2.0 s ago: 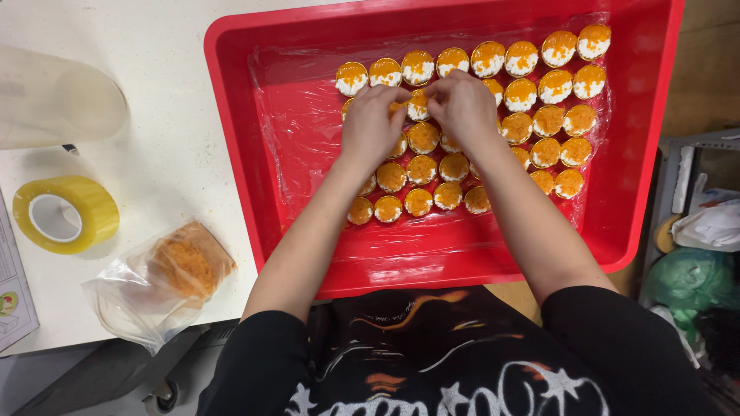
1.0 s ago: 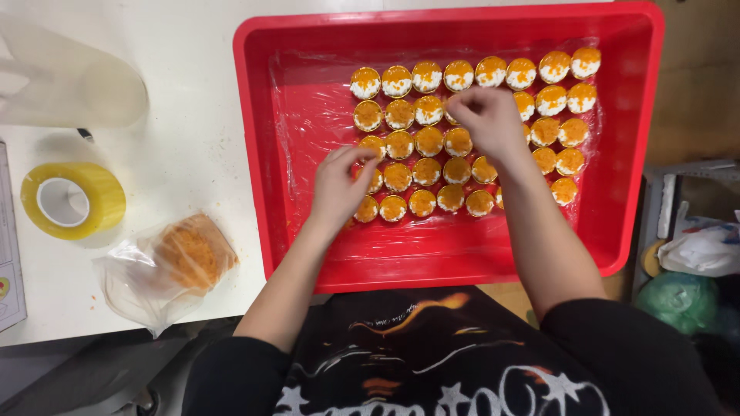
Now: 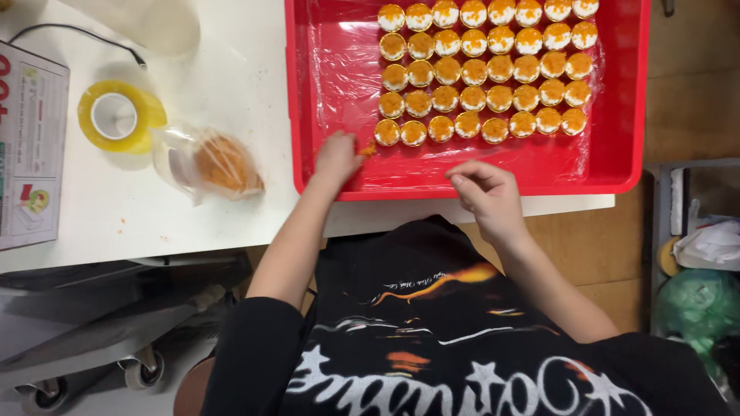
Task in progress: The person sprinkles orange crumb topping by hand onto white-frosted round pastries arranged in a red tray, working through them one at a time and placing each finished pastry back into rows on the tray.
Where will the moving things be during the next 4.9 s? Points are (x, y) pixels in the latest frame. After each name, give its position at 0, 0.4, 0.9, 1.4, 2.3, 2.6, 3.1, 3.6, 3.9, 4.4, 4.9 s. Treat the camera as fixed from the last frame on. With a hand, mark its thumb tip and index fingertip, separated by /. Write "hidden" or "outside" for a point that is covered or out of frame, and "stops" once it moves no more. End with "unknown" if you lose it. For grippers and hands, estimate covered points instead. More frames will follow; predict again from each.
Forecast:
clump of orange crumb topping: (367, 150) (372, 150) (375, 158) (363, 168) (345, 161) stops
left hand: (366, 156)/(355, 144) (376, 144)/(373, 144) (375, 165)/(376, 161) (369, 173)/(372, 163) (412, 152)/(413, 154) (434, 116)/(436, 114) (450, 79)/(449, 86) (436, 79)/(437, 75) (438, 79)/(435, 76) (430, 75)/(435, 67) (433, 80)/(435, 69)
right hand: (454, 178)/(449, 175) (415, 175)/(412, 173) (383, 164)/(379, 163) (411, 163)/(408, 161) (424, 154)/(420, 151) (446, 119)/(442, 117) (454, 83)/(453, 82) (450, 81)/(451, 82) (450, 82)/(454, 80) (452, 81)/(455, 78) (457, 76)/(459, 71)

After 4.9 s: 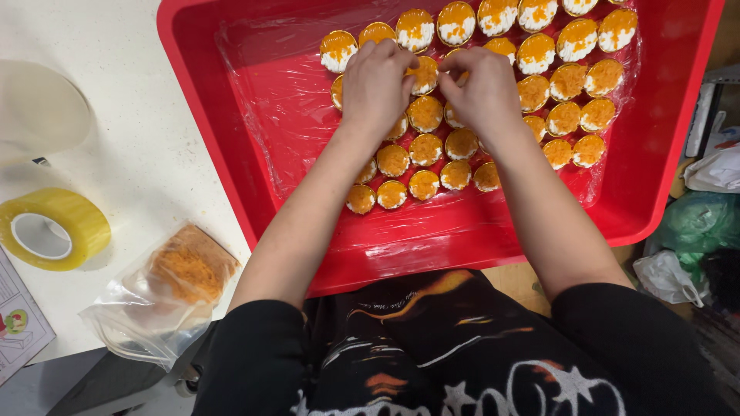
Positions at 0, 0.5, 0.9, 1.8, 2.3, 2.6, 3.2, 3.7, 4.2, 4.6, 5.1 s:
clump of orange crumb topping: (319, 236) (319, 236) (319, 236) (323, 220) (350, 226) (354, 209) hidden hidden hidden hidden hidden
left hand: (410, 80)/(412, 65) (413, 84)/(414, 83) (349, 123)/(356, 109) (336, 202)/(332, 185) (355, 206)/(357, 207) (357, 189)/(361, 187) (357, 188)/(359, 184) (356, 189)/(358, 186) (355, 189)/(358, 185) (359, 188)/(360, 181) (359, 188)/(361, 180)
right hand: (442, 73)/(444, 65) (437, 82)/(436, 74) (454, 130)/(454, 120) (348, 199)/(348, 191) (365, 209)/(364, 209) (396, 193)/(392, 195) (430, 66)/(438, 64) (443, 63)/(449, 59) (435, 56)/(434, 46) (438, 66)/(436, 55) (434, 80)/(455, 43)

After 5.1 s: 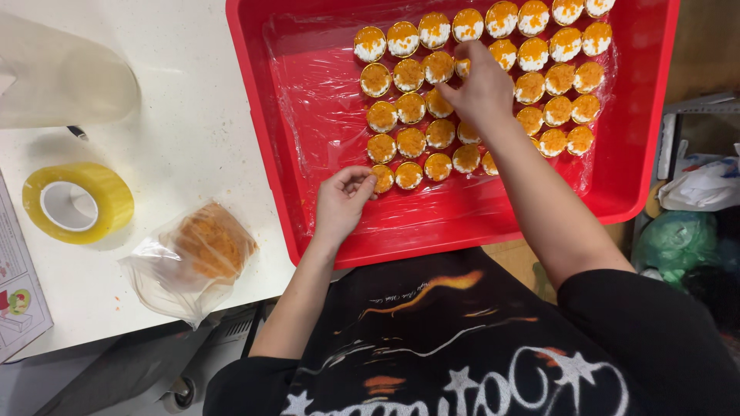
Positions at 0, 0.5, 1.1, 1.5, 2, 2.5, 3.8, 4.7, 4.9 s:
round white-frosted pastry with orange topping: (438, 67) (437, 67) (453, 60) (472, 147) (457, 238) (406, 295) (427, 256) (482, 242) (532, 209)
clump of orange crumb topping: hidden hidden hidden hidden (381, 217) (387, 279) (365, 299) hidden hidden
left hand: (372, 179)/(374, 173) (368, 178)/(368, 171) (368, 176)/(368, 170) (375, 181)/(376, 175) (376, 217)/(380, 211) (378, 284)/(372, 278) (362, 294)/(354, 294) outside outside
right hand: (441, 86)/(460, 54) (431, 85)/(455, 44) (445, 79)/(474, 37) (467, 155)/(507, 106) (449, 221)/(489, 176) (413, 267)/(440, 211) (426, 243)/(466, 188) (473, 238)/(521, 193) (515, 212)/(568, 175)

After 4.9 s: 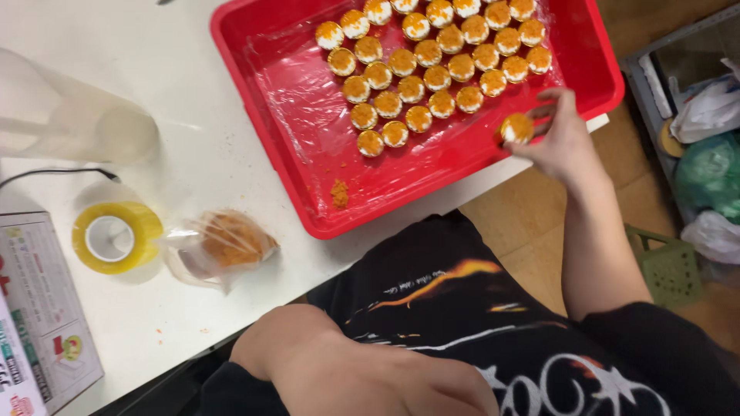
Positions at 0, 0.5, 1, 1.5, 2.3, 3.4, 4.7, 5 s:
round white-frosted pastry with orange topping: (516, 129) (537, 100) (529, 96) (545, 85) stops
clump of orange crumb topping: hidden (450, 166) (471, 154) (466, 138) (449, 157) (422, 137) (441, 65) (419, 34)
left hand: outside (433, 177)/(431, 180) (448, 167)/(448, 169) (449, 149)/(448, 147) (438, 158)/(434, 159) (411, 140)/(409, 136) (431, 82)/(427, 79) (413, 51)/(410, 49)
right hand: (508, 151)/(542, 99) (530, 116)/(551, 74) (523, 111)/(538, 68) (518, 115)/(526, 81) (446, 153)/(442, 155) (426, 132)/(419, 132) (443, 79)/(439, 79) (422, 51)/(422, 50)

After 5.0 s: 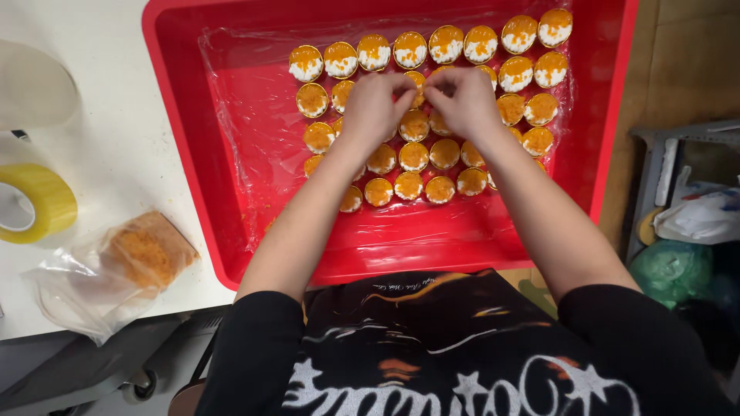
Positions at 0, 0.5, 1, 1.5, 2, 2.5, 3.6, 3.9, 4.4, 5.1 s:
left hand: (413, 94)/(412, 88) (407, 87)/(404, 84) (403, 99)/(410, 84) (405, 100)/(408, 101) (371, 103)/(373, 90) (280, 202)/(277, 189) (304, 220)/(304, 209) (326, 230)/(332, 218) (393, 183)/(392, 182) (405, 92)/(401, 88)
right hand: (427, 90)/(428, 87) (423, 85)/(424, 80) (425, 95)/(425, 88) (439, 94)/(435, 81) (449, 136)/(451, 131) (328, 227)/(326, 221) (338, 210)/(337, 214) (339, 229)/(337, 224) (407, 184)/(404, 185) (420, 96)/(427, 94)

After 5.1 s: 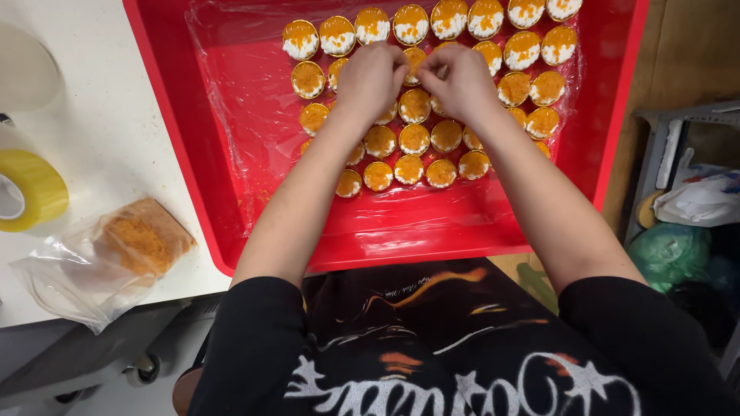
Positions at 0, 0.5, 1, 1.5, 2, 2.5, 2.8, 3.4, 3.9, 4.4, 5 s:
left hand: (405, 70)/(401, 66) (402, 66)/(405, 59) (403, 71)/(405, 58) (404, 67)/(398, 55) (397, 66)/(389, 54) (288, 181)/(282, 170) (300, 179)/(298, 170) (303, 201)/(302, 186) (344, 198)/(348, 191) (398, 101)/(401, 99) (393, 61)/(389, 59)
right hand: (420, 75)/(428, 72) (422, 74)/(420, 67) (424, 78)/(425, 73) (439, 75)/(433, 68) (467, 74)/(456, 64) (398, 186)/(395, 179) (367, 209)/(366, 202) (329, 184)/(331, 183) (356, 197)/(353, 195) (462, 151)/(456, 151) (468, 157)/(463, 156)

